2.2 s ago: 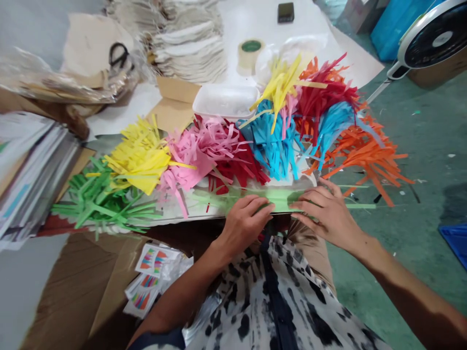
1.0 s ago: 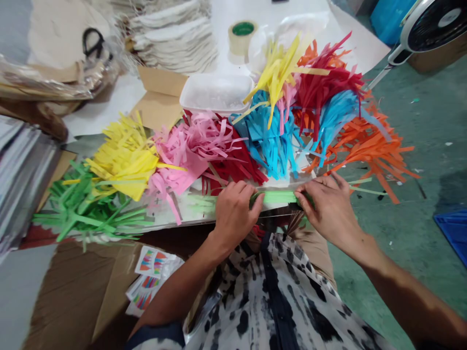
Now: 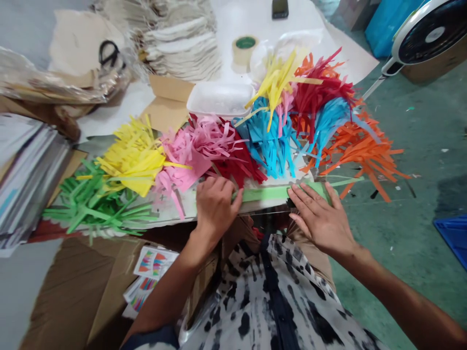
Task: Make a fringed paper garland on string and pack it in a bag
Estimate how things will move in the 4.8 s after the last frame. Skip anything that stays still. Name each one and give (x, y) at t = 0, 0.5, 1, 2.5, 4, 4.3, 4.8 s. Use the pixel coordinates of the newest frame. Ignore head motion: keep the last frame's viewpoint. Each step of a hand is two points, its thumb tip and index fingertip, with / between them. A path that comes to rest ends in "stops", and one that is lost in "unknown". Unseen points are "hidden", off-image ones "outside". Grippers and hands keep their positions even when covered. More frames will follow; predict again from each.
light green fringed tissue tassel: (269, 193) (279, 194) (282, 201) (281, 203) (281, 203) (281, 203) (279, 212)
left hand: (239, 189)/(233, 194) (285, 228)/(283, 202) (281, 220)/(282, 206) (267, 201)/(263, 200) (272, 200)/(264, 201) (262, 198)/(263, 197) (269, 219)/(277, 215)
right hand: (292, 211)/(287, 189) (291, 213)/(282, 196) (293, 213)/(290, 202) (296, 206)/(294, 197) (293, 202)/(296, 203) (301, 201)/(299, 198) (290, 215)/(283, 213)

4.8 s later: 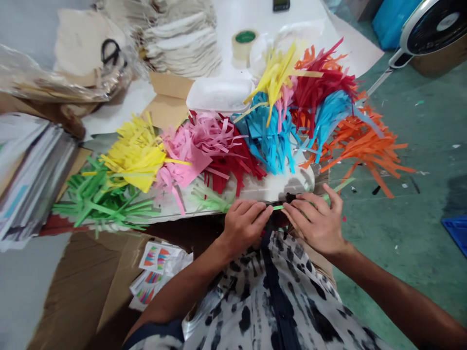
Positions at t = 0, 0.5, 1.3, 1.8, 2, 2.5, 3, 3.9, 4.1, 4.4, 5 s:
light green fringed tissue tassel: (278, 207) (272, 227) (240, 233) (223, 214) (215, 211) (211, 216) (208, 216) (207, 226) (210, 226) (213, 226) (214, 220)
left hand: (267, 214)/(275, 211) (288, 219)/(290, 217) (251, 199)/(248, 203) (225, 195)/(225, 196) (216, 193)/(214, 193) (210, 197)/(212, 193) (217, 202)/(218, 202) (224, 212)/(228, 212) (226, 213)/(230, 212) (227, 211)/(232, 209) (238, 214)/(233, 213)
right hand: (289, 211)/(281, 209) (306, 211)/(291, 206) (244, 191)/(247, 196) (226, 94)/(227, 97) (228, 108)/(228, 105) (216, 108)/(218, 112) (222, 197)/(219, 201) (232, 208)/(227, 214) (235, 209)/(232, 215) (237, 208)/(236, 214) (242, 211)/(239, 215)

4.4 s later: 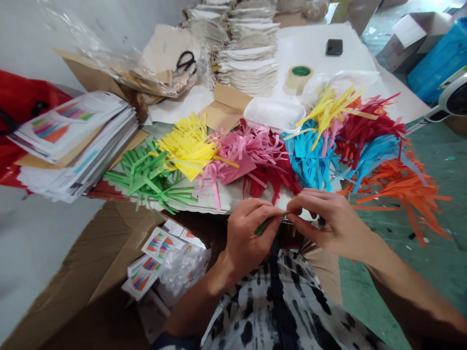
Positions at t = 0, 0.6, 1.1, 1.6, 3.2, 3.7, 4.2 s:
light green fringed tissue tassel: (264, 226) (264, 221) (268, 218) (276, 222) hidden hidden (302, 107)
stack of green fringed tissue sheets: (146, 176) (146, 176) (146, 176) (146, 176) (146, 176) (137, 176) (128, 176)
left hand: (283, 216)/(288, 215) (290, 221)/(285, 219) (289, 217)/(286, 212) (297, 221)/(295, 222) (157, 210)/(163, 210) (129, 193)/(137, 188) (127, 192)/(130, 193)
right hand: (292, 215)/(292, 220) (294, 219)/(291, 222) (300, 218)/(301, 222) (303, 221)/(304, 222) unknown

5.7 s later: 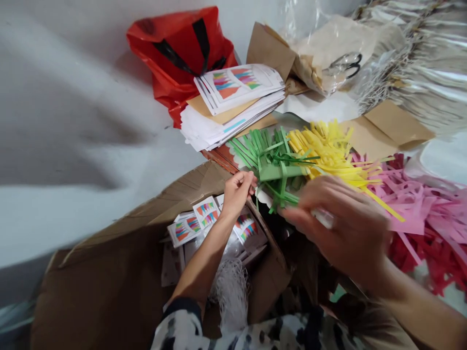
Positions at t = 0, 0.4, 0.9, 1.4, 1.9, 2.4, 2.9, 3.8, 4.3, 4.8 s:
light green fringed tissue sheet: hidden hidden (269, 176) (266, 171) (270, 162) (277, 161) (290, 158) outside outside outside
stack of green fringed tissue sheets: (271, 163) (271, 163) (271, 163) (271, 163) (265, 152) (269, 152) (271, 162) (262, 101) (270, 157) (281, 160)
left hand: (255, 172)/(256, 182) (257, 169)/(256, 182) (263, 168)/(264, 172) (251, 162)/(255, 163) (265, 155)/(266, 160) (266, 151)/(267, 156) (266, 161)/(272, 160) (240, 65)/(239, 64) (271, 154)/(274, 154) (302, 184)/(304, 167)
right hand: (282, 217)/(298, 225) (277, 177)/(273, 182) (273, 176)/(275, 172) (274, 171)/(271, 174) (272, 160)/(279, 161) (283, 155)/(287, 156) (301, 146)/(303, 147) unknown

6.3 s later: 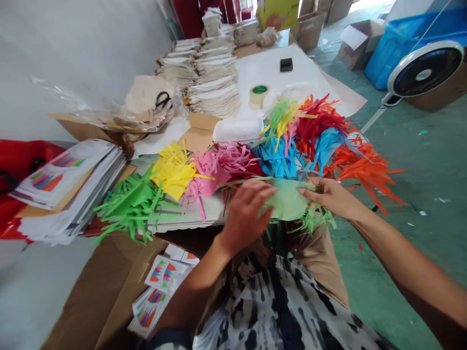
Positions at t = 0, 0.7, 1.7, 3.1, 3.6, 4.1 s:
light green fringed tissue sheet: (286, 201) (290, 204) (288, 203) (284, 203) (297, 209) (296, 204)
left hand: (271, 204)/(277, 187) (278, 218)/(285, 211) (274, 199)/(269, 205) (246, 210)/(247, 213) (293, 224)/(298, 210) (280, 200)/(275, 203)
right hand: (296, 193)/(305, 194) (308, 217)/(297, 211) (305, 197)/(309, 192) (308, 222)/(302, 207) (310, 220)/(301, 211) (316, 206)/(317, 207)

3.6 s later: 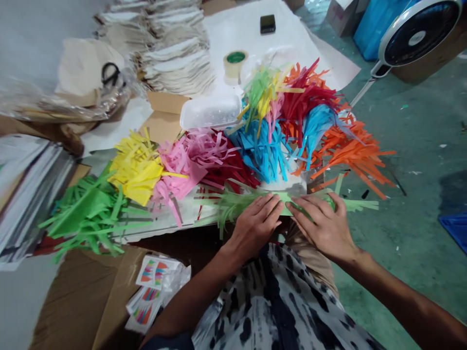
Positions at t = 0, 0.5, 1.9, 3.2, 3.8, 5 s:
light green fringed tissue sheet: (285, 204) (283, 199) (293, 198) (282, 196) stops
left hand: (281, 221)/(285, 205) (265, 197)/(261, 199) (295, 229)/(294, 204) (266, 194)/(261, 196) (270, 195)/(274, 192) (270, 192)/(266, 192)
right hand: (299, 215)/(289, 207) (305, 200)/(306, 200) (304, 212)/(293, 204) (302, 196)/(303, 196) (299, 199)/(286, 199) (296, 193)/(299, 194)

